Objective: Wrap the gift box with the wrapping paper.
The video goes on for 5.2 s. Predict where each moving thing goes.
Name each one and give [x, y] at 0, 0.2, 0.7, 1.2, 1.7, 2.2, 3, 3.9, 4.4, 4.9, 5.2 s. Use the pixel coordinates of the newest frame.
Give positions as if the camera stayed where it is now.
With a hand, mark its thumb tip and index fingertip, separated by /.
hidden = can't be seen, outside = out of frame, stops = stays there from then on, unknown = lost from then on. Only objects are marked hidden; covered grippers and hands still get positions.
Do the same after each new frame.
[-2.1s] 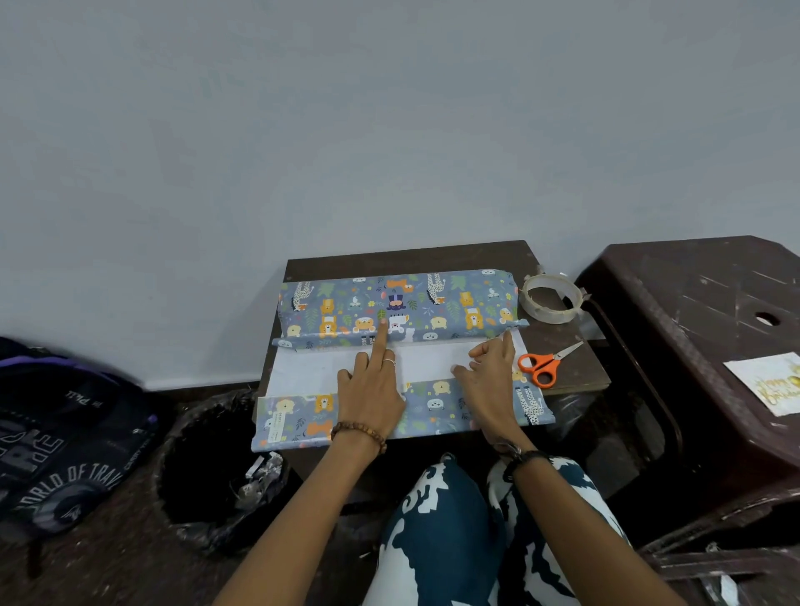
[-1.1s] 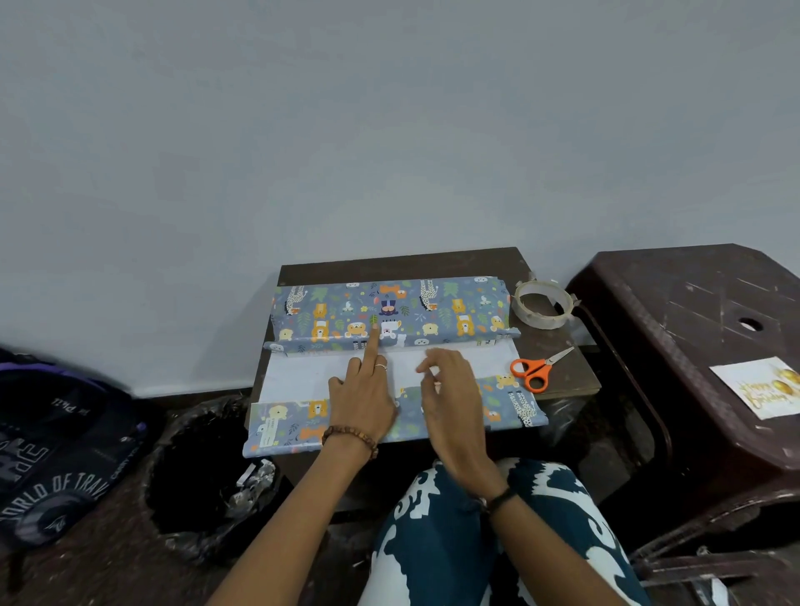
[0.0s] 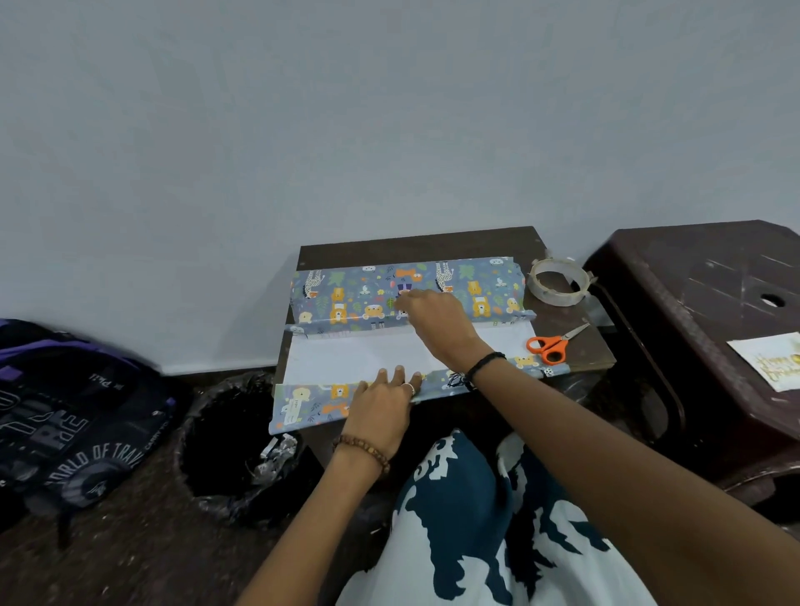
small piece of clear tape: hidden hidden hidden hidden hidden hidden [455, 329] [416, 317] [420, 320] [425, 319] hidden
left hand: [393, 390]/[417, 359] [395, 389]/[417, 361] [397, 395]/[417, 363] [404, 330]/[404, 304] [397, 309]/[399, 302] [398, 308]/[398, 299] [405, 313]/[403, 287] [402, 313]/[402, 283] [414, 327]/[399, 296] [412, 322]/[403, 297] [412, 317]/[402, 293]
right hand: [421, 308]/[397, 299] [413, 309]/[398, 300] [417, 322]/[403, 307] [410, 317]/[408, 270] [479, 305]/[471, 266] [561, 294]/[558, 292] [444, 324]/[443, 326] [426, 323]/[424, 294] [427, 321]/[440, 303] [448, 311]/[440, 304] [516, 328]/[530, 324]

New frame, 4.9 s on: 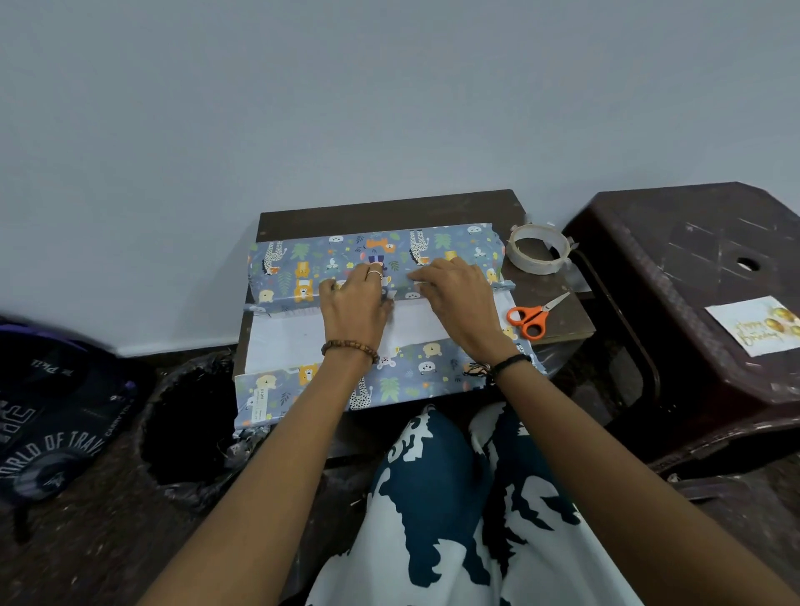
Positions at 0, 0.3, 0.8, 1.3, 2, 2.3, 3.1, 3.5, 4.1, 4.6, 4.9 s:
gift box in blue animal-print wrapping paper: [379, 294] [376, 296] [377, 294] [377, 294] [383, 305] [386, 285] [382, 249] [382, 267] [382, 281] [378, 282] [369, 280]
orange-handled scissors: [535, 316] [535, 316] [554, 303] [543, 296] stops
left hand: [385, 295]/[375, 268] [385, 290]/[373, 264] [382, 292]/[369, 267] [381, 291]/[369, 267] [420, 357]/[400, 330] [378, 238]/[376, 230] [383, 207]/[383, 195] [416, 250]/[398, 232] [311, 241]/[306, 241] [312, 246]/[305, 254] [370, 203]/[364, 211]
right hand: [424, 283]/[415, 275] [496, 299]/[509, 294] [527, 337]/[522, 327] [540, 339]/[520, 316] [459, 333]/[468, 331] [472, 279]/[518, 229] [424, 295]/[421, 245] [426, 293]/[422, 245] [399, 299]/[403, 237] [401, 309]/[389, 219] [406, 328]/[406, 226]

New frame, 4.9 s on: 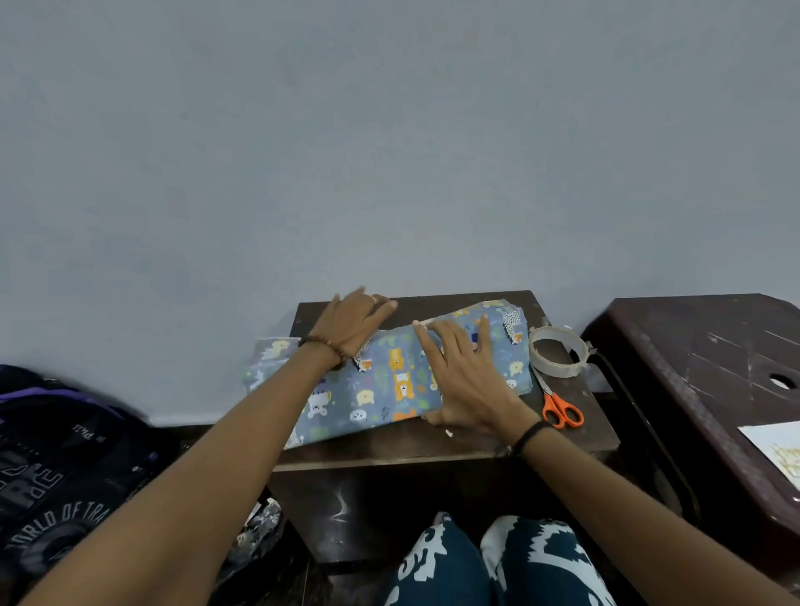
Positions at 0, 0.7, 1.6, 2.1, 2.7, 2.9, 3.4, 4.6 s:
left hand: [396, 305]/[390, 310] [431, 354]/[405, 360] [372, 428]/[388, 395] [272, 448]/[232, 420] [295, 429]/[280, 428] [299, 430]/[282, 435] [306, 434]/[285, 444] [421, 405]/[439, 356]
right hand: [423, 425]/[427, 326] [423, 402]/[442, 353] [489, 414]/[499, 388] [480, 415]/[483, 402] [487, 412]/[488, 405] [488, 411]/[489, 405] [493, 407]/[498, 395] [445, 435]/[444, 432]

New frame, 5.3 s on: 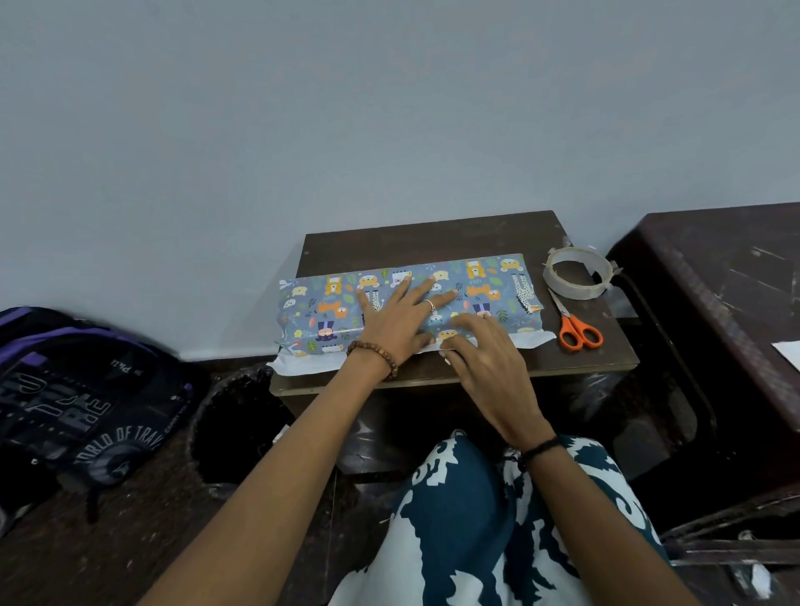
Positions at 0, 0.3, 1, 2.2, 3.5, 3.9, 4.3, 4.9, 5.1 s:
gift box in blue animal-print wrapping paper: [410, 309] [407, 304] [406, 302] [403, 332] [401, 325] [403, 324] [406, 324] [408, 300] [410, 302]
left hand: [433, 332]/[451, 285] [442, 316]/[451, 284] [391, 322]/[385, 306] [375, 289]/[369, 291] [393, 281]/[399, 274] [392, 281]/[400, 274] [393, 281]/[400, 277] [393, 236]/[396, 245] [398, 247]/[403, 253]
right hand: [451, 341]/[451, 346] [447, 317]/[449, 323] [440, 311]/[457, 314] [419, 347]/[424, 353] [484, 255]/[491, 258] [484, 267]/[513, 248] [491, 272]/[489, 237] [387, 312]/[398, 277] [390, 315]/[402, 280]

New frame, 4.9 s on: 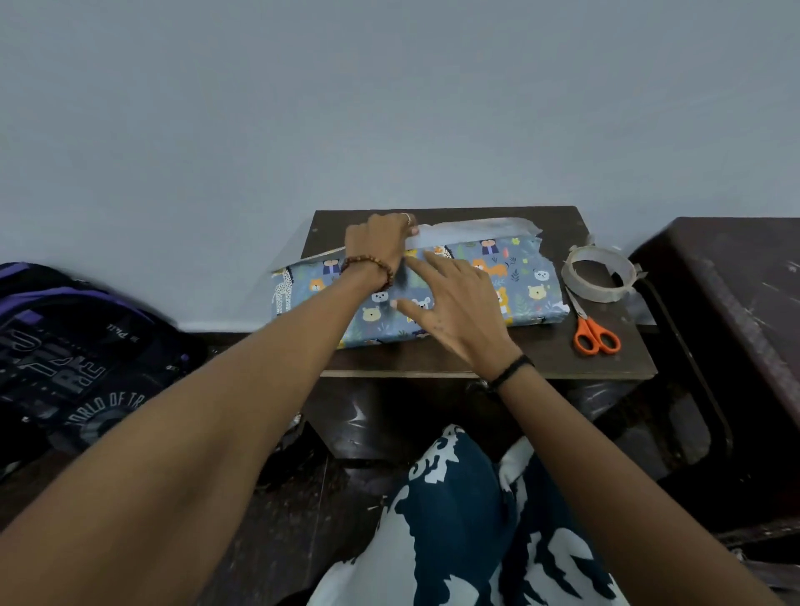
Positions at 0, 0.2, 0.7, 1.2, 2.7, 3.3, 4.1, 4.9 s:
gift box in blue animal-print wrapping paper: [418, 287] [420, 289] [417, 306] stops
left hand: [408, 218]/[410, 228] [412, 230]/[416, 238] [421, 275]/[421, 251] [420, 288]/[408, 257] [403, 242]/[412, 249] [419, 256]/[425, 255] [415, 286]/[410, 251] [410, 284]/[408, 254]
right hand: [396, 299]/[409, 262] [399, 302]/[414, 265] [446, 270]/[438, 256] [427, 280]/[429, 259] [402, 328]/[418, 270] [410, 321]/[448, 256] [429, 298]/[440, 268] [422, 282]/[429, 255]

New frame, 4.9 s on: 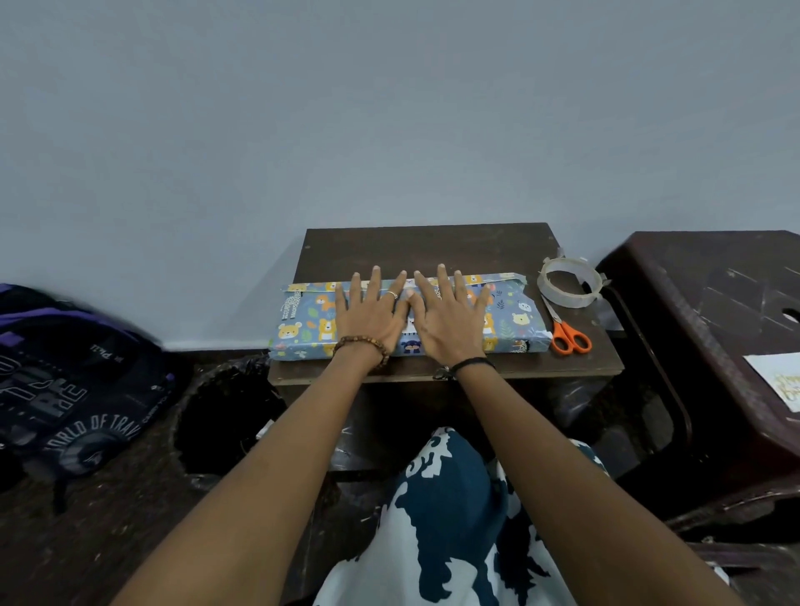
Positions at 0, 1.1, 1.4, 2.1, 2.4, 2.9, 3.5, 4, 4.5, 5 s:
small piece of clear tape: hidden hidden hidden hidden [547, 255] [419, 270] [409, 287] [413, 285] stops
left hand: [403, 294]/[399, 267] [409, 298]/[411, 268] [409, 298]/[412, 268] [409, 298]/[411, 268] [409, 298]/[409, 269] [407, 298]/[399, 278] [407, 297]/[397, 277] [407, 299]/[404, 278] [408, 298]/[404, 279] [409, 298]/[406, 288]
right hand: [413, 293]/[418, 268] [439, 298]/[483, 267] [534, 275]/[539, 263] [542, 278]/[537, 277] [544, 271]/[538, 271] [417, 268]/[414, 265] [415, 283]/[416, 245] [416, 286]/[425, 257] [416, 268]/[429, 260] [418, 268]/[423, 262]

